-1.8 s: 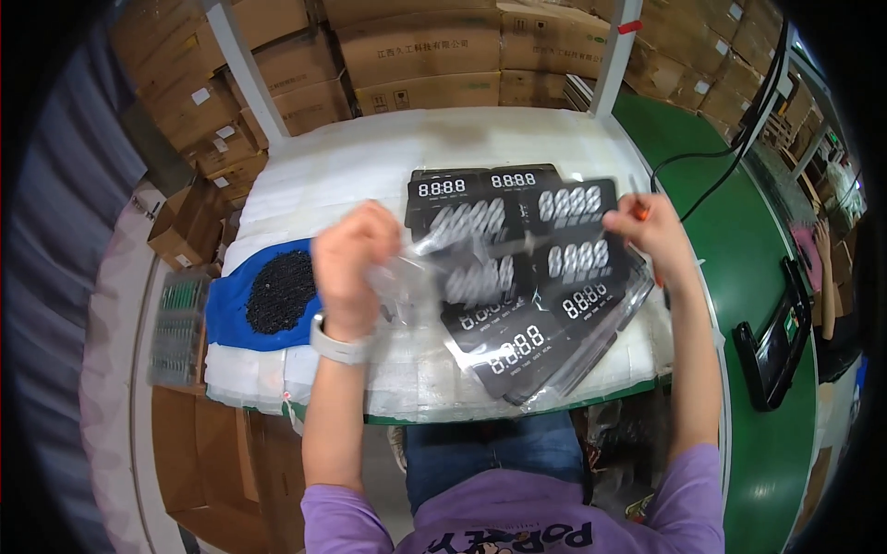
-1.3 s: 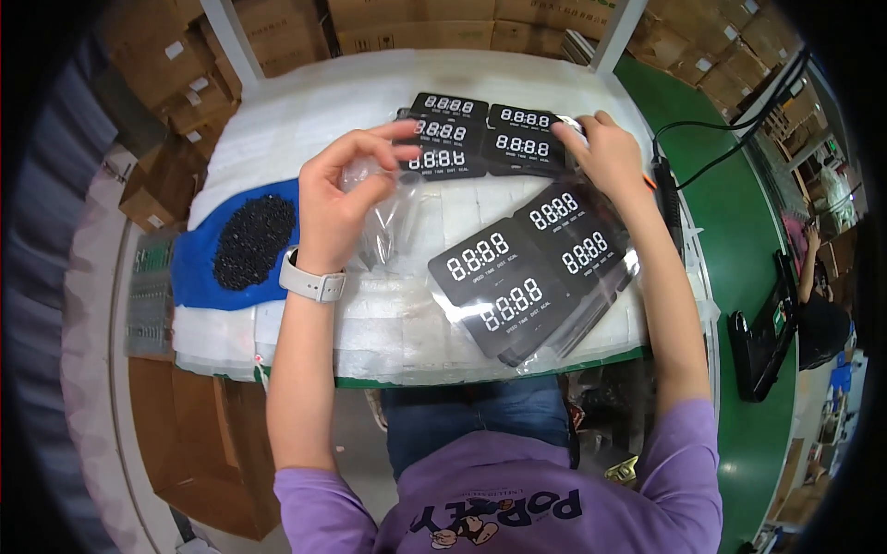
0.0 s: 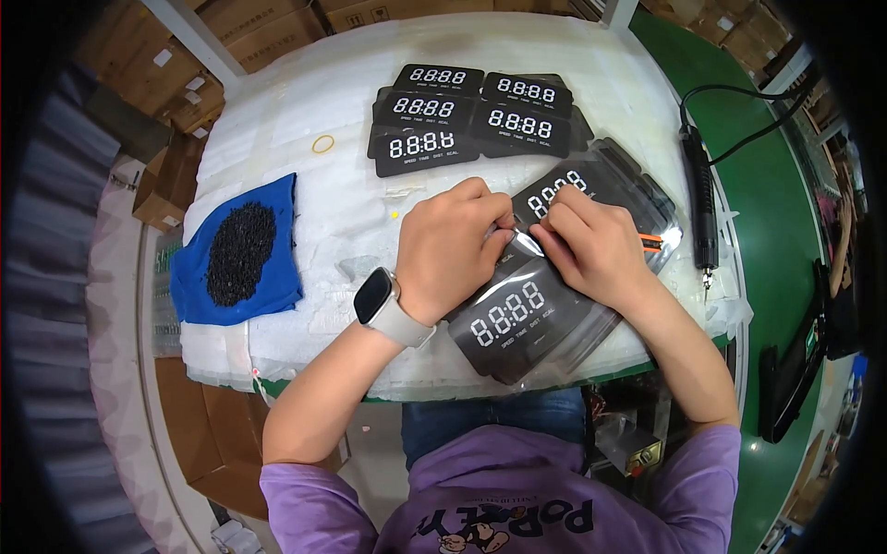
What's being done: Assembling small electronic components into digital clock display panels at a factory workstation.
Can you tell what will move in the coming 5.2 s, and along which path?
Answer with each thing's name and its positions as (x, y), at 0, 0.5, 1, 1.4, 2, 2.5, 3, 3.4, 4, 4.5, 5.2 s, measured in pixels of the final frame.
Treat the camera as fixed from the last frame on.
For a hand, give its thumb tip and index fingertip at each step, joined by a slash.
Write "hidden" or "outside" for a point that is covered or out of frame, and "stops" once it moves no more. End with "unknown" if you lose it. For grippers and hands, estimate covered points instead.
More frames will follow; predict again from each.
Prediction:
black four-panel display overlay sheet: (536, 255) (545, 259) (544, 256) (559, 258) (559, 258) (554, 258) (541, 244) (517, 248) (523, 248) (514, 243) (514, 245)
orange utility knife: (599, 237) (590, 226) (599, 217) (636, 267) (622, 274) (623, 281) (621, 269) (601, 292) (662, 277) stops
bunch of clear plastic film: hidden (413, 294) (259, 290) (468, 276) hidden hidden (424, 316) (272, 318) hidden hidden hidden
left hand: (501, 234)/(504, 223) (451, 256)/(450, 248) (232, 237)/(230, 244) (470, 252)/(495, 232) (534, 283)/(540, 262) (545, 276)/(542, 267) (424, 306)/(420, 297) (266, 278)/(260, 292) (566, 236)/(595, 233) (592, 257)/(588, 232) (595, 265)/(608, 243)
right hand: (538, 232)/(556, 228) (548, 213)/(569, 211) (559, 195)/(577, 196) (599, 245)/(616, 244) (577, 262)/(595, 261) (577, 275)/(596, 272) (580, 253)/(599, 252) (554, 286)/(565, 281) (631, 242)/(644, 248) (628, 250)/(643, 256) (624, 262)/(640, 264)

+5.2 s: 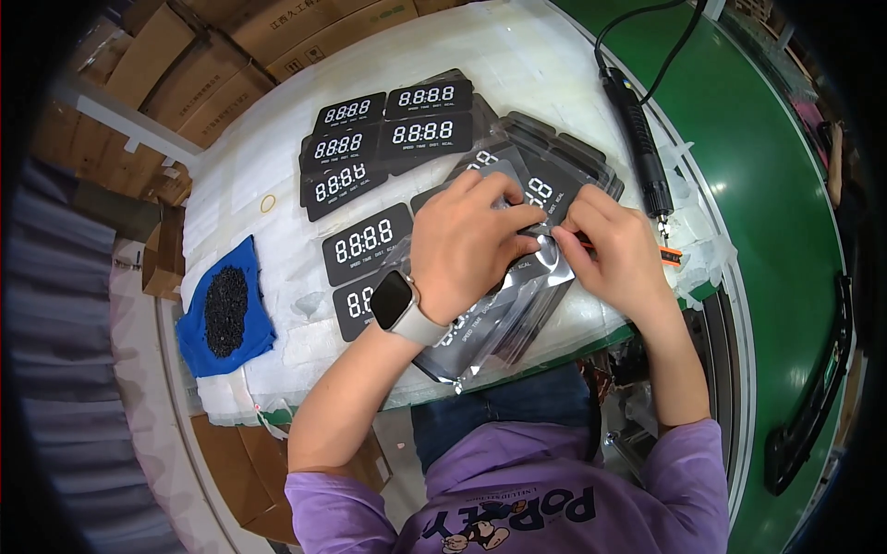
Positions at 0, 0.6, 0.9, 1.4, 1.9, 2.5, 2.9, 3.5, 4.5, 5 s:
black four-panel display overlay sheet: (427, 252) (421, 245) (428, 255) (434, 258) (431, 255) (434, 261) (438, 255) (437, 255) (435, 250) (479, 220)
orange utility knife: (607, 244) (602, 243) (605, 230) (602, 232) (605, 233) (617, 189) (606, 215) (602, 212) (610, 209) (611, 136)
bunch of clear plastic film: hidden (452, 303) (284, 362) (318, 359) (357, 355) (410, 210) hidden hidden hidden (396, 251)
left hand: (529, 246)/(533, 220) (478, 277)/(480, 269) (306, 323)/(298, 323) (523, 240)/(524, 217) (381, 325)/(368, 322) (415, 168)/(411, 145) (505, 199)/(501, 191) (514, 199)/(521, 182) (503, 190)/(496, 186) (409, 226)/(401, 211)
right hand: (559, 235)/(577, 233) (559, 234)/(542, 212) (561, 226)/(545, 210) (559, 228)/(548, 214) (562, 230)/(550, 217) (563, 162)/(575, 163) (561, 184)/(569, 183) (545, 195)/(556, 191) (554, 172)/(569, 171) (563, 132)/(567, 136)

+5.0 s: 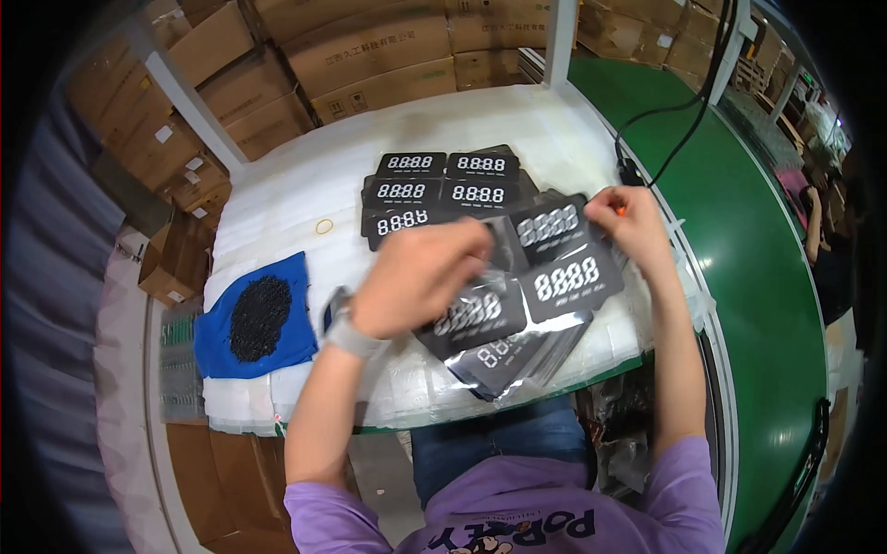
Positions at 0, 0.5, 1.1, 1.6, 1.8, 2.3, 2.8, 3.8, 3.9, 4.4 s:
black four-panel display overlay sheet: (517, 273) (450, 187) (437, 192) stops
black four-panel display overlay sheet: (520, 319) (520, 319) (516, 296) (514, 296) (512, 303) (517, 298) stops
orange utility knife: (624, 213) (559, 155) (552, 260) (550, 264) (555, 265) (553, 263) stops
bunch of clear plastic film: (464, 284) (361, 279) (374, 295) (384, 307) (385, 315) (390, 335) (268, 259) (249, 230) (246, 224) (238, 228)
left hand: (477, 265)/(475, 252) (347, 237)/(328, 234) (473, 285)/(466, 274) (485, 282)/(491, 264) (482, 281)/(486, 272) (407, 316)/(406, 306) (243, 226)/(228, 221) (231, 182)/(236, 196) (216, 195)/(229, 204) (170, 238)/(189, 234)
right hand: (588, 209)/(590, 212) (520, 145)/(538, 146) (515, 258)/(530, 257) (514, 271)/(525, 265) (515, 277)/(527, 271) (520, 262)/(538, 257) (521, 249)/(537, 246) (523, 253)/(522, 246) stops

